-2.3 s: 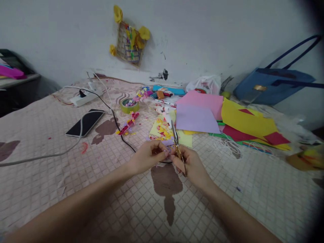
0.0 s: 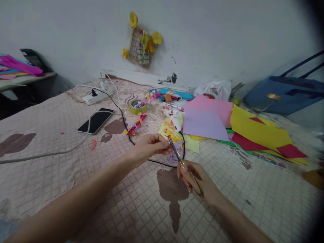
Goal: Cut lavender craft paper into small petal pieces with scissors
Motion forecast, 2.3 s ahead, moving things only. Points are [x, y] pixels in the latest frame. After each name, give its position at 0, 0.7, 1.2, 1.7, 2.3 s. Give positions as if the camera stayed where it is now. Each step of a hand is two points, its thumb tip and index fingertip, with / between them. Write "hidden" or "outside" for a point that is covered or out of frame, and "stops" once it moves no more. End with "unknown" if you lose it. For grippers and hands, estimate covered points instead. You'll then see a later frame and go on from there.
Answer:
metal scissors with gold handles: [183, 165] [184, 166] [185, 165] [192, 156] [194, 151]
left hand: [170, 144]/[167, 146] [169, 147]/[167, 148] [170, 147]/[167, 148] [160, 137]/[158, 138] [151, 139]/[154, 140]
right hand: [180, 165]/[181, 179] [180, 168]/[186, 180] [180, 168]/[186, 181] [190, 156]/[188, 170] [193, 152]/[190, 164]

